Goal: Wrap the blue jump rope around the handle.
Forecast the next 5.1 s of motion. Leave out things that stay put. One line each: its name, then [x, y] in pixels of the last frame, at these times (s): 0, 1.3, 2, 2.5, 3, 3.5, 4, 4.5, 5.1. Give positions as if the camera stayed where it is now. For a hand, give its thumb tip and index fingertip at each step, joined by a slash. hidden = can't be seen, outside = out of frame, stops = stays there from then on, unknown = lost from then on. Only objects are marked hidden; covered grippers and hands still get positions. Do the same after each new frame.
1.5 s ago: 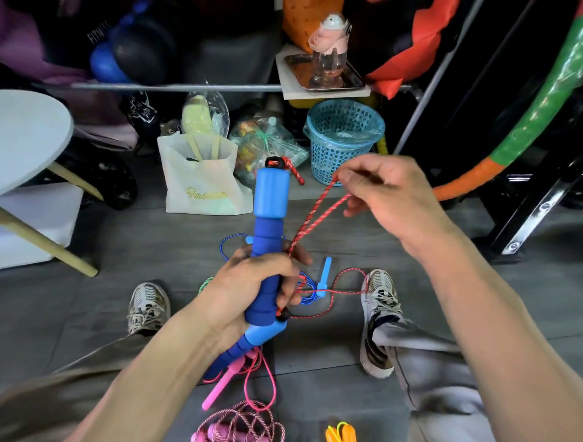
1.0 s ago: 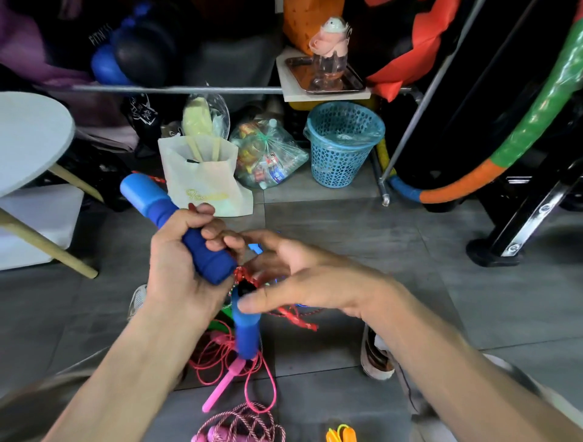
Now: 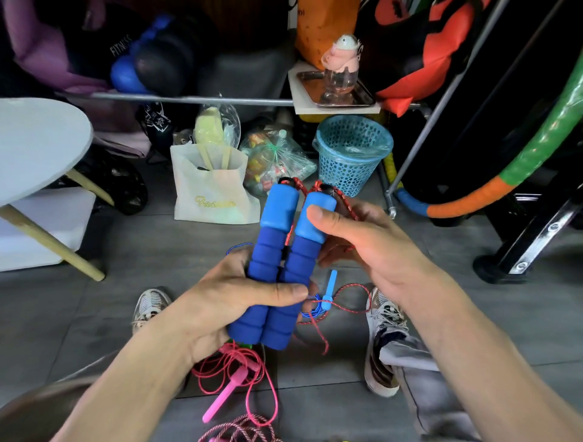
jump rope with blue foam handles and red cord: [282, 262] [309, 265] [294, 249] [292, 246] [282, 243] [251, 230] [254, 229] [278, 255] [312, 338]
left hand: [303, 298]/[308, 277] [331, 314]/[339, 302] [314, 294]/[315, 284] [314, 290]/[295, 256] [302, 278]/[306, 273] [275, 256]/[285, 251] [278, 258]/[287, 252] [280, 285]/[274, 282] [301, 363]/[300, 347]
right hand: [301, 217]/[307, 229] [316, 207]/[300, 205] [331, 242]/[311, 209] [302, 214]/[287, 204] [300, 249]/[276, 232] [325, 238]/[330, 245] [338, 218]/[347, 228] [350, 249]/[346, 253] [334, 286]/[315, 287]

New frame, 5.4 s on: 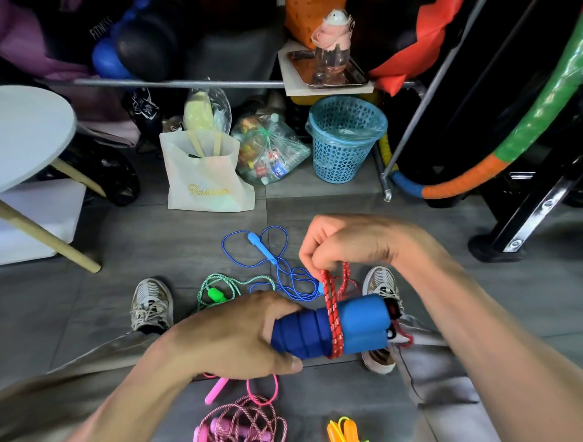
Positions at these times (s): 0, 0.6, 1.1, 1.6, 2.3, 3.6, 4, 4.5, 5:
jump rope with blue foam handles and red cord: [312, 333] [249, 226] [259, 224] [262, 225] [283, 226] [260, 221] [279, 226] [268, 214] [263, 224]
left hand: [306, 358]/[300, 346] [269, 270]/[263, 264] [274, 252]/[263, 257] [269, 251]/[263, 254] [300, 277]/[290, 241] [285, 254]/[276, 255] [263, 273]/[265, 231] [281, 275]/[268, 261] [254, 259]/[235, 231]
right hand: [332, 271]/[328, 285] [278, 235]/[280, 241] [295, 235]/[288, 244] [288, 240]/[296, 251] [260, 213]/[262, 217] [264, 200]/[293, 246] [261, 211]/[275, 231] [262, 194]/[284, 236] [282, 245]/[296, 264]

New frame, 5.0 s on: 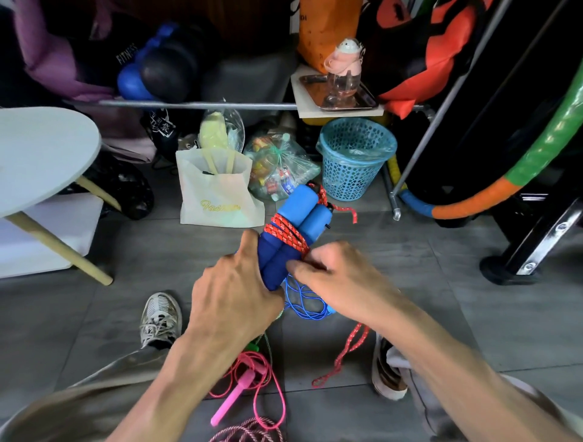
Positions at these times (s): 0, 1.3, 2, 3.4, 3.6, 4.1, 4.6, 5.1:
jump rope with blue foam handles and red cord: [281, 246] [305, 310] [334, 344] [281, 228] [264, 220] [283, 279] [317, 320] [324, 332]
left hand: [271, 280]/[253, 252] [279, 311]/[293, 275] [277, 358]/[312, 318] [263, 278]/[256, 250] [257, 265]/[241, 250] [271, 298]/[260, 274] [287, 322]/[294, 301] [287, 335]/[298, 309]
right hand: [299, 268]/[313, 287] [298, 304]/[325, 290] [285, 286]/[349, 272] [296, 257]/[293, 278] [282, 260]/[276, 276] [302, 300]/[299, 300] [288, 305]/[334, 280] [297, 298]/[322, 294]

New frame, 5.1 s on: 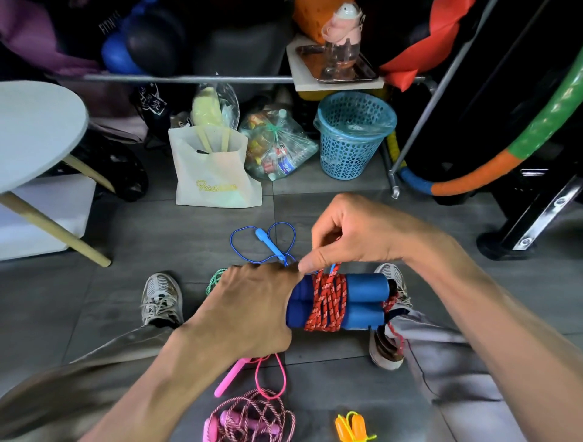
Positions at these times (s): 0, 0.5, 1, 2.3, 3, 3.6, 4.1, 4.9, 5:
jump rope with blue foam handles and red cord: [323, 303] [317, 318] [330, 321] [279, 195] [258, 193] [274, 201] [275, 195] [261, 199] [269, 202]
left hand: [287, 307]/[297, 282] [284, 325]/[289, 299] [293, 330]/[301, 305] [289, 243]/[264, 219] [295, 259]/[291, 255] [266, 255]/[263, 253] [290, 269]/[302, 239] [260, 241]/[244, 191] [260, 241]/[240, 182]
right hand: [296, 269]/[321, 266] [332, 292]/[328, 288] [314, 261]/[302, 260] [271, 204]/[287, 235] [271, 201]/[263, 231] [244, 227]/[266, 250] [270, 240]/[267, 247] [258, 235]/[262, 243] [250, 238]/[251, 242]

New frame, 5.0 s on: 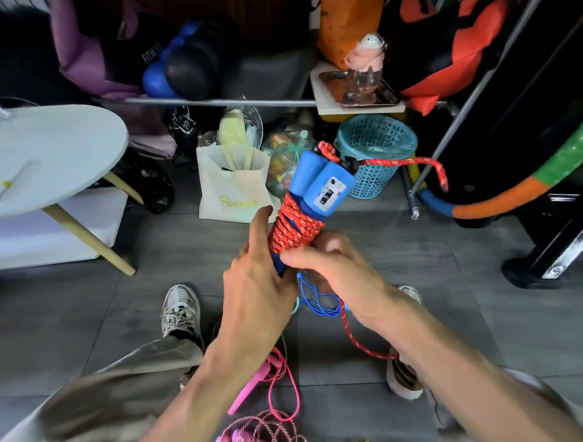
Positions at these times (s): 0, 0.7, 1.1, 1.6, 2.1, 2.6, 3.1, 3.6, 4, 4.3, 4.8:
jump rope with blue foam handles and red cord: [297, 225] [315, 218] [276, 209] [284, 219] [275, 212] [305, 209] [282, 201] [301, 206] [304, 214] [303, 305] outside
left hand: [286, 262]/[271, 205] [319, 295]/[317, 223] [306, 254]/[275, 225] [320, 300]/[327, 256] [288, 262]/[276, 234] [316, 291]/[311, 223] [307, 256]/[290, 216] [314, 268]/[301, 220] [318, 287]/[293, 183] [290, 349]/[301, 282] outside
right hand: [279, 260]/[278, 263] [301, 250]/[314, 258] [279, 226]/[278, 248] [294, 248]/[276, 257] [279, 246]/[277, 263] [303, 253]/[307, 268] [291, 233]/[290, 247] [292, 248]/[305, 251] [310, 254]/[323, 252] [303, 354]/[329, 371] outside

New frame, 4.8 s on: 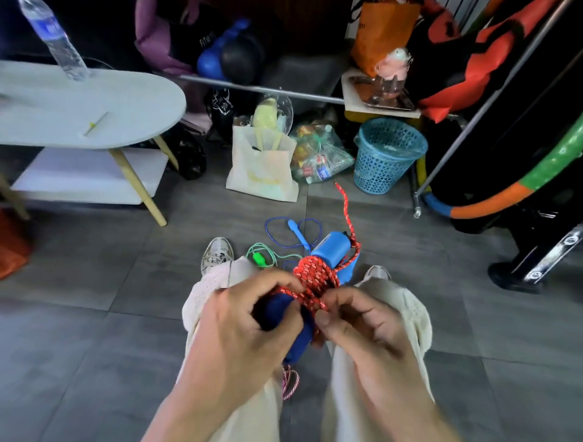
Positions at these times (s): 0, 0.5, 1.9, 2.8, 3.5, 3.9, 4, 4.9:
jump rope with blue foam handles and red cord: [314, 276] [307, 298] [309, 292] [315, 294] stops
left hand: [295, 311]/[302, 297] [299, 328]/[290, 319] [295, 324]/[304, 316] [295, 328]/[304, 328] [304, 329]/[312, 319] [311, 324]/[317, 321] [312, 322]/[315, 318] [313, 329]/[316, 321]
right hand: [315, 326]/[313, 320] [319, 324]/[318, 322] [319, 317]/[310, 319] [326, 325]/[327, 329] [330, 329]/[327, 321] [328, 319]/[329, 312] [324, 326]/[326, 313] [331, 318]/[332, 313]

